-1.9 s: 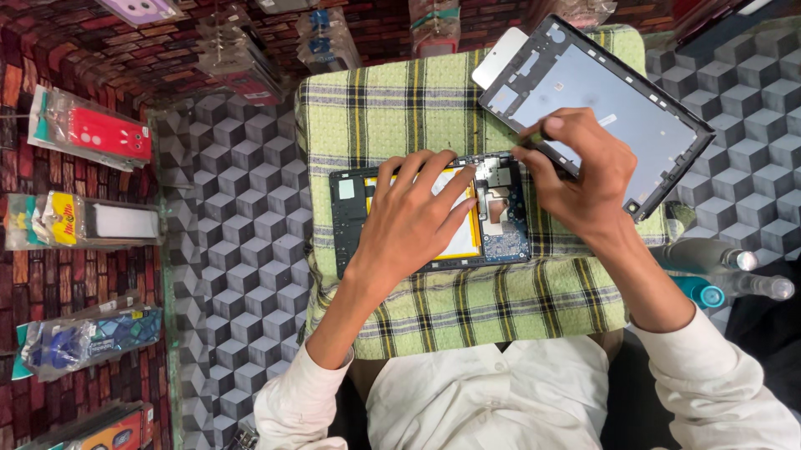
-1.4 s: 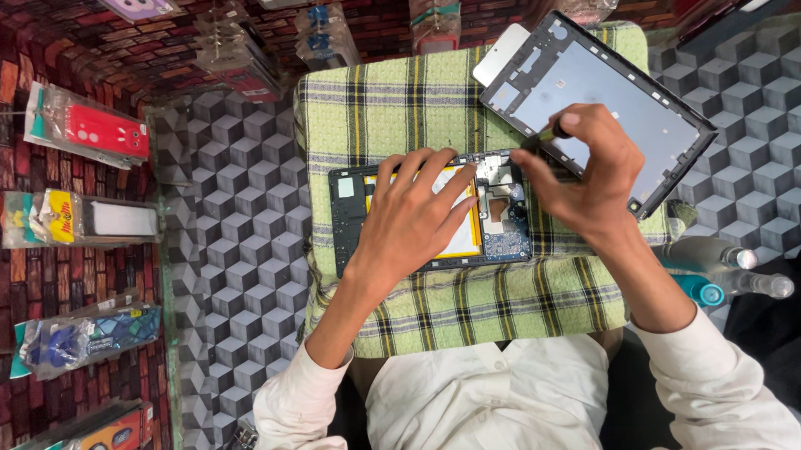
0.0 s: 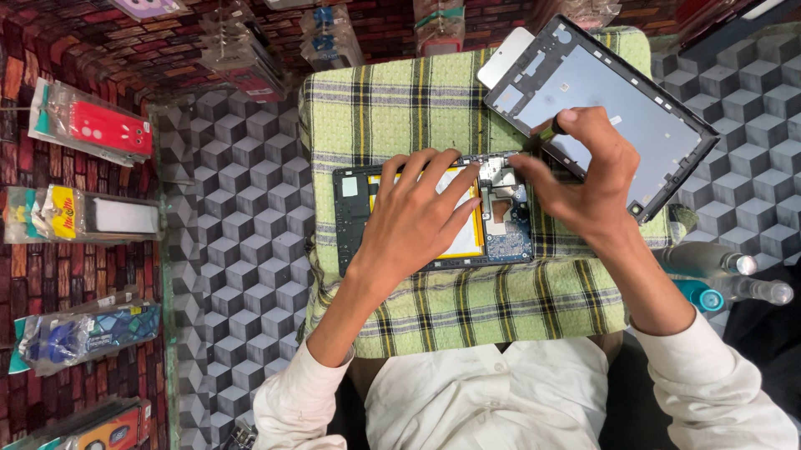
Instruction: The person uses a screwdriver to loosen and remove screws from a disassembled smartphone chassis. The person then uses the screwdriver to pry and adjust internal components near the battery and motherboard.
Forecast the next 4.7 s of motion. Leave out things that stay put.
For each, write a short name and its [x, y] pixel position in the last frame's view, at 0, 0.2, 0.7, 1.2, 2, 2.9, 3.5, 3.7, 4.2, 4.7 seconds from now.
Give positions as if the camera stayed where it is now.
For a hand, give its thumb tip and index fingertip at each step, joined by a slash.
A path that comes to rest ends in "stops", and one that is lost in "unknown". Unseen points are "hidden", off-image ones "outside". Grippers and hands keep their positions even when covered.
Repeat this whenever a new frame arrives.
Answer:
right hand: [513, 154]/[567, 113] [528, 148]/[558, 114] [528, 139]/[576, 102] [529, 148]/[574, 107] [544, 149]/[588, 115] [528, 144]/[577, 101] [537, 140]/[578, 98] [530, 137]/[583, 87] [530, 146]/[567, 104] [529, 138]/[577, 98]

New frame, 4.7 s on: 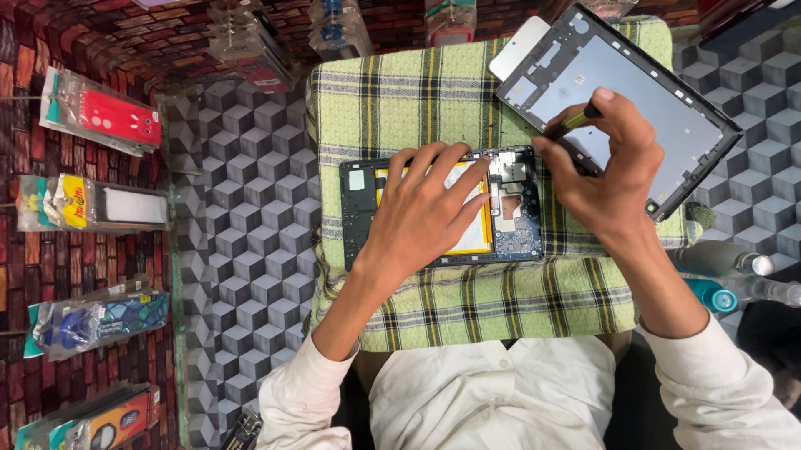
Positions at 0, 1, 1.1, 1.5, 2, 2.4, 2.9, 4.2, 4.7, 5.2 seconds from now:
black and green screwdriver: [568, 125] [558, 124] [565, 126] [577, 123] [559, 125] [557, 129] [558, 129] [595, 169] [591, 186] [594, 185]
left hand: [482, 197]/[482, 162] [481, 199]/[479, 162] [481, 198]/[480, 163] [482, 198]/[481, 161] [480, 200]/[483, 156] [481, 199]/[479, 158] [480, 200]/[477, 165] [478, 200]/[477, 167] [480, 202]/[477, 165] [487, 284]/[491, 156]
right hand: [541, 133]/[594, 92] [541, 137]/[582, 96] [539, 135]/[594, 95] [551, 135]/[619, 100] [541, 143]/[591, 98] [540, 144]/[584, 104] [536, 148]/[593, 102] [572, 192]/[638, 136] [569, 211]/[631, 149] [571, 208]/[640, 149]

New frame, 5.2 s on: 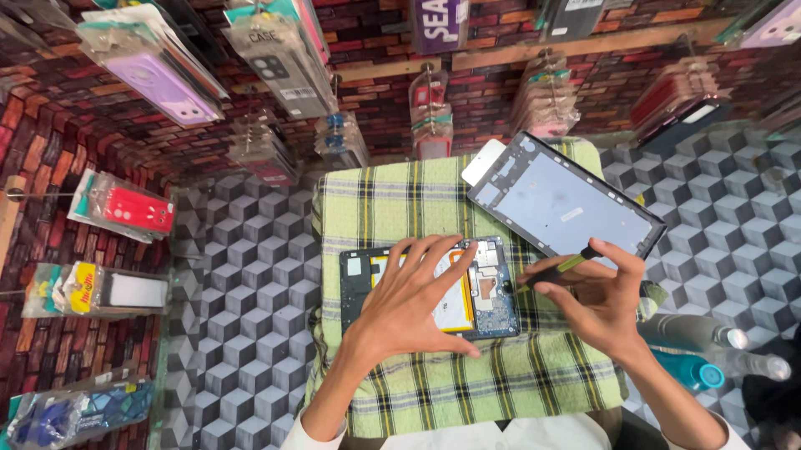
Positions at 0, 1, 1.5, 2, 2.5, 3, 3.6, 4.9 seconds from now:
black and green screwdriver: [558, 269] [551, 275] [553, 279] [549, 277] [545, 278] [545, 280] [549, 284] [549, 288]
right hand: [543, 287]/[589, 241] [536, 295]/[574, 249] [536, 298]/[578, 252] [530, 294]/[573, 251] [530, 297]/[568, 252] [529, 298]/[568, 252] [533, 301]/[572, 256] [532, 305]/[574, 260]

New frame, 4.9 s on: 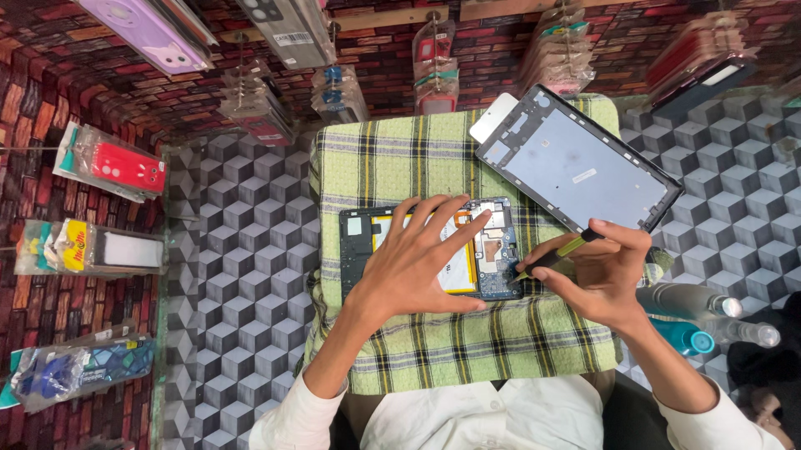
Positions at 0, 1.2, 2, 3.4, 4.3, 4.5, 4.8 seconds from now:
black and green screwdriver: [558, 252] [535, 265] [564, 287] [559, 296] stops
right hand: [539, 270]/[588, 223] [541, 278]/[576, 239] [546, 285]/[530, 275] [529, 302]/[531, 296] stops

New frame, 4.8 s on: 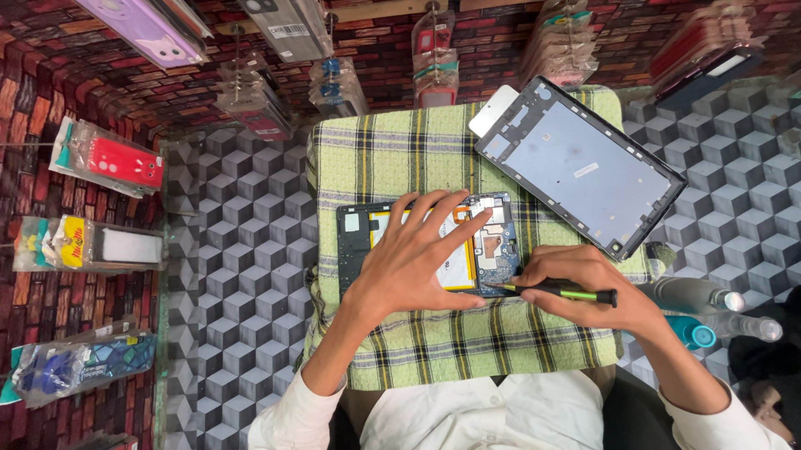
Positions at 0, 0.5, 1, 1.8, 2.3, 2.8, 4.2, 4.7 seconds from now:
black and green screwdriver: [557, 292] [562, 286] [572, 284] [586, 279] [580, 272] stops
right hand: [527, 297]/[526, 289] [532, 285]/[532, 278] [539, 281]/[545, 281] [559, 273]/[560, 276] [553, 261]/[552, 265] [554, 258]/[557, 270] [553, 259]/[559, 272] [543, 268]/[550, 268]

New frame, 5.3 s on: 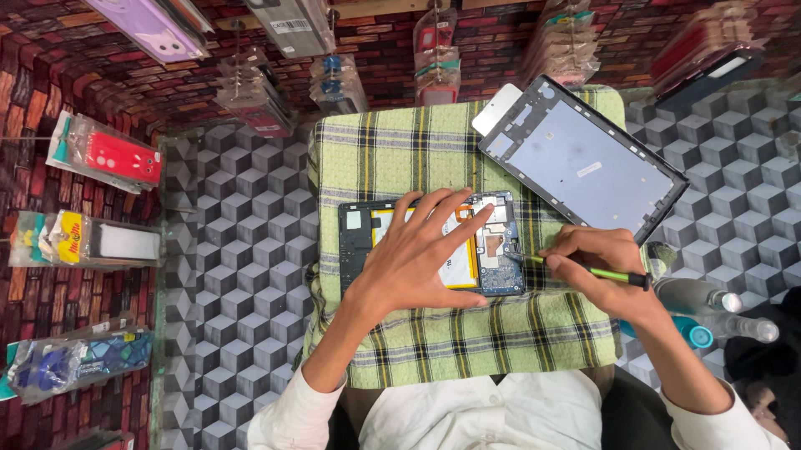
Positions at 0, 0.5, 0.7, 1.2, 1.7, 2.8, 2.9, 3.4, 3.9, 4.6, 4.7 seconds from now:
black and green screwdriver: [588, 270] [580, 270] [582, 267] [585, 263] [580, 286] [522, 329] [523, 330] [529, 331] [527, 331] [535, 330] [536, 330]
right hand: [553, 258]/[559, 264] [551, 261]/[555, 265] [554, 254]/[548, 259] [554, 253]/[549, 260] [551, 270]/[554, 274] [515, 290]/[514, 285] [514, 292]/[514, 285] [521, 294]/[521, 285] [518, 297]/[518, 290] [520, 296]/[517, 286] [516, 288]/[520, 294]

